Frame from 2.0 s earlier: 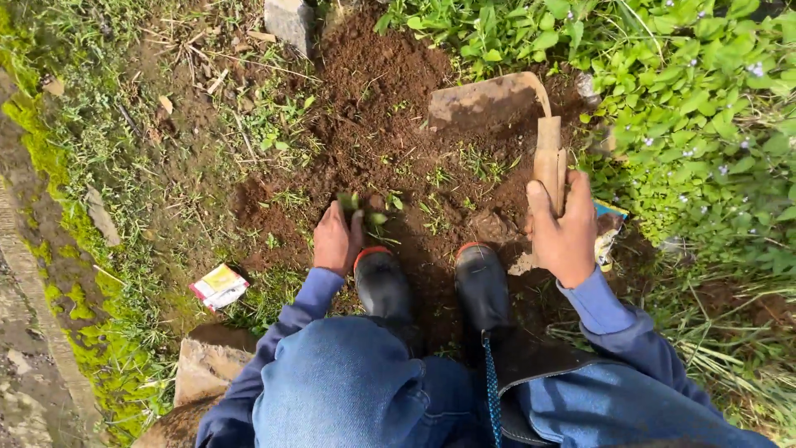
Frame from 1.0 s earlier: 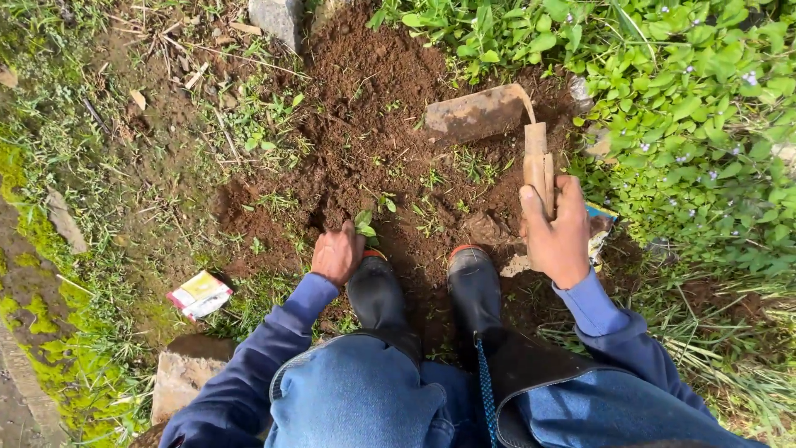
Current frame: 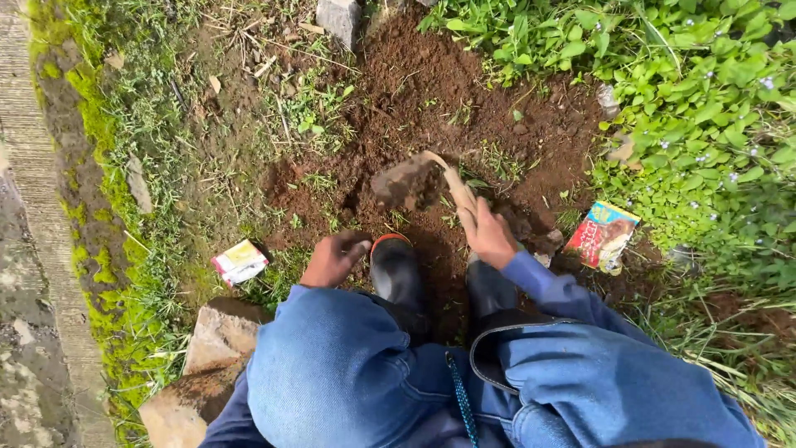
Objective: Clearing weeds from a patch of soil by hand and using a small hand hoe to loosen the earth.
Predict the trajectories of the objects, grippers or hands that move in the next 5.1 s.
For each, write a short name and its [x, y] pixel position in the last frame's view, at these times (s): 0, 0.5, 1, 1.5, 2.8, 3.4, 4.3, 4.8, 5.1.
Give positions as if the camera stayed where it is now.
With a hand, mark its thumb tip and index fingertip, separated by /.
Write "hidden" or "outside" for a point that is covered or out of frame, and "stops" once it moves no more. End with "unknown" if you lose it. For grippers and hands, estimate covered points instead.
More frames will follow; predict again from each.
small hand hoe with wooden handle: [449, 177] [431, 146] [471, 156] [536, 198] [516, 84] [509, 133] outside [564, 113] outside
bunch of green weeds with soil: hidden hidden hidden hidden [515, 29] [515, 29] [515, 29] [555, 22] outside
left hand: [372, 242]/[371, 242] [354, 215]/[354, 246] [349, 215]/[348, 219] [337, 226]/[338, 230] [424, 247]/[411, 210] [316, 112]/[314, 126] [427, 229]/[413, 194] [426, 237]/[416, 208] [423, 239]/[413, 211]
right hand: [456, 213]/[474, 200] [440, 183]/[459, 172] [477, 198]/[491, 198] [564, 232]/[577, 219] [526, 121]/[531, 143] [516, 166]/[516, 183] outside [547, 149]/[557, 152] outside

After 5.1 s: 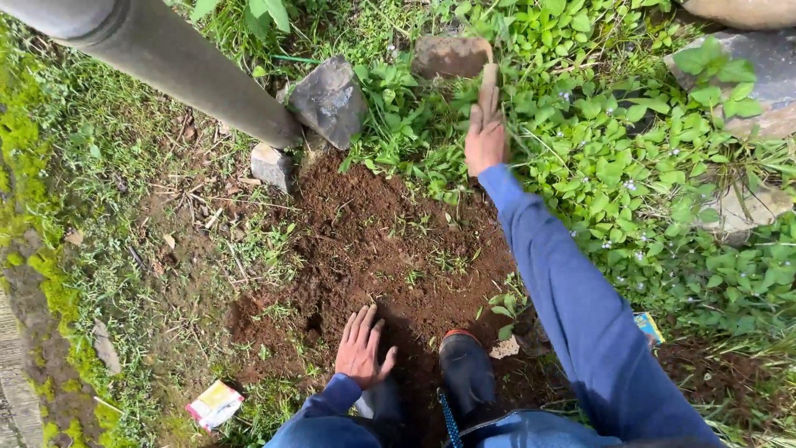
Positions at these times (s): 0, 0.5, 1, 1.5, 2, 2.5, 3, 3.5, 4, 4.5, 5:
small hand hoe with wooden handle: [489, 72] [480, 205] [483, 153] [486, 75] [499, 159] [484, 187] [481, 131] [503, 189] [492, 240] [483, 85] [477, 160]
bunch of green weeds with soil: [442, 143] [442, 143] [448, 160] [442, 162] [455, 188] [447, 192] [445, 184] [454, 230] [457, 243] [454, 231] [454, 231]
left hand: [395, 348]/[381, 319] [397, 347]/[383, 321] [393, 346]/[381, 321] [392, 347]/[381, 322] [392, 352]/[381, 325] [394, 346]/[383, 325] [392, 348]/[382, 326] [392, 346]/[381, 326] [393, 345]/[382, 323] [385, 348]/[373, 323] [383, 350]/[365, 327]
right hand: [477, 107]/[479, 118] [477, 243]/[484, 248] [475, 194]/[476, 203] [479, 116]/[473, 127] [495, 199]/[495, 188] [472, 223]/[475, 229] [472, 168]/[471, 181] [497, 227]/[493, 230] [487, 274]/[507, 277] [485, 125]/[494, 131] [473, 203]/[481, 173]

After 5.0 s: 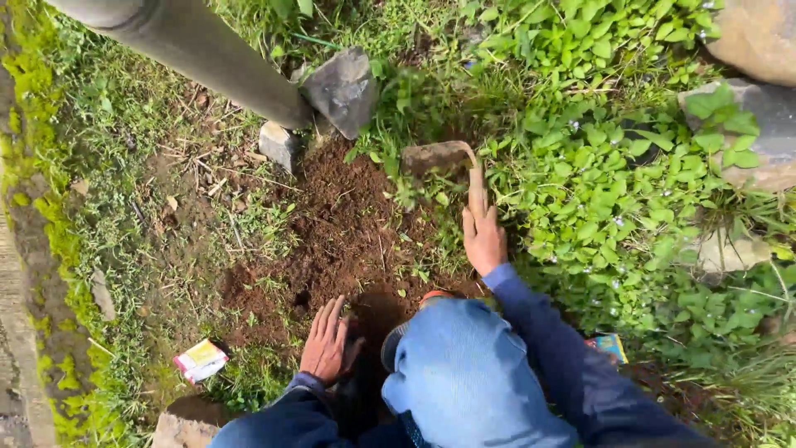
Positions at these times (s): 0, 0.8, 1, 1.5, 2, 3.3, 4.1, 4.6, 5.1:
small hand hoe with wooden handle: [475, 173] [469, 229] [480, 234] [384, 246] stops
bunch of green weeds with soil: [442, 230] [421, 226] [420, 216] stops
left hand: [362, 338]/[348, 313] [385, 302]/[380, 275] [379, 301]/[377, 276] [375, 301]/[363, 298] [374, 299]/[363, 295] [373, 296]/[362, 292] stops
right hand: [466, 212]/[478, 184] [465, 271]/[484, 272] [466, 273]/[499, 263] [422, 198]/[452, 189] [438, 171]/[439, 195] [396, 166]/[393, 141] [411, 216]/[444, 183] [391, 122]/[393, 98] [432, 111]/[438, 100]

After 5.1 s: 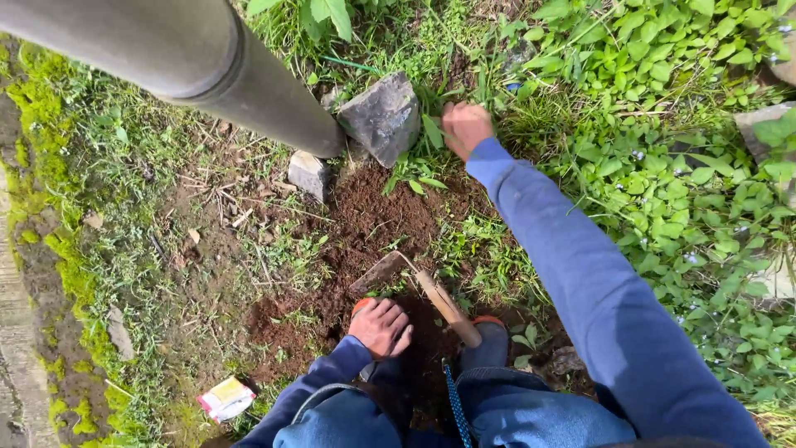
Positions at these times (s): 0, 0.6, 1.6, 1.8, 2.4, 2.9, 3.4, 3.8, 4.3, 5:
right hand: [459, 129]/[465, 118] [482, 232]/[489, 254] [412, 167]/[424, 160] [410, 175]/[419, 180] [432, 171]/[439, 157] [447, 156]/[446, 144] [453, 111]/[433, 104] [448, 154]/[458, 168] [438, 141]/[429, 127] [438, 158]/[441, 167]

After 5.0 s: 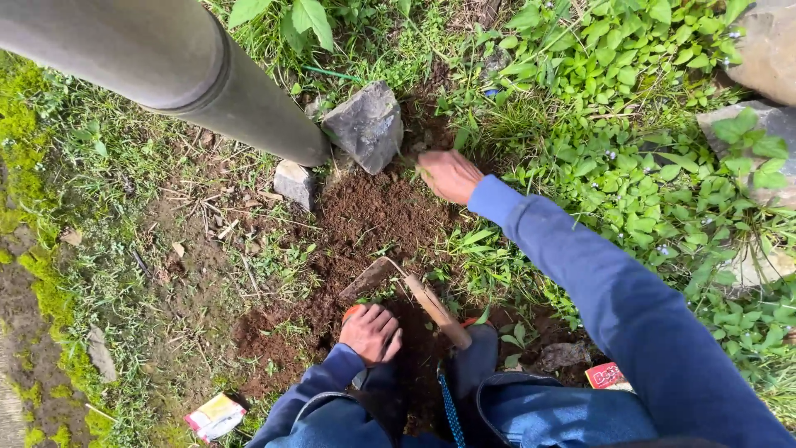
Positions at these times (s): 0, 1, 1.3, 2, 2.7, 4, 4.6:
right hand: [423, 168]/[426, 177] [455, 106]/[466, 109] [469, 99]/[476, 107] [467, 108]/[477, 124] [475, 110]/[475, 129] [464, 124]/[456, 96] [437, 148]/[451, 152]

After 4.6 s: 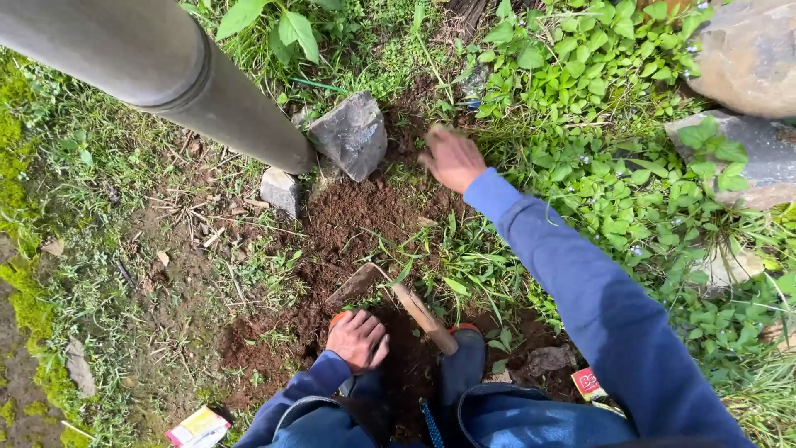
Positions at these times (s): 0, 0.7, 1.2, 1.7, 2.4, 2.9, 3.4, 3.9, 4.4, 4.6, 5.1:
bunch of green weeds with soil: [470, 264] [470, 264] [470, 264] [470, 264] [470, 264] [470, 264] [446, 237] [471, 261] [455, 269] [454, 283] [745, 419]
left hand: [389, 335]/[381, 331] [387, 337]/[375, 336] [388, 337]/[377, 337] [387, 339]/[377, 338] [388, 342]/[378, 340] [378, 289]/[366, 286] [416, 119]/[375, 66] [411, 119]/[368, 72] [392, 131]/[370, 85] [383, 126]/[363, 87] [365, 169]/[351, 155]
right hand: [421, 156]/[435, 160] [431, 166]/[431, 160] [449, 204]/[438, 194] [404, 176]/[420, 171] [415, 182]/[417, 199] [443, 273]/[460, 239] [436, 271]/[437, 233] [445, 279]/[455, 237] [442, 284]/[439, 246] [433, 286]/[438, 259] [695, 425]/[690, 417]

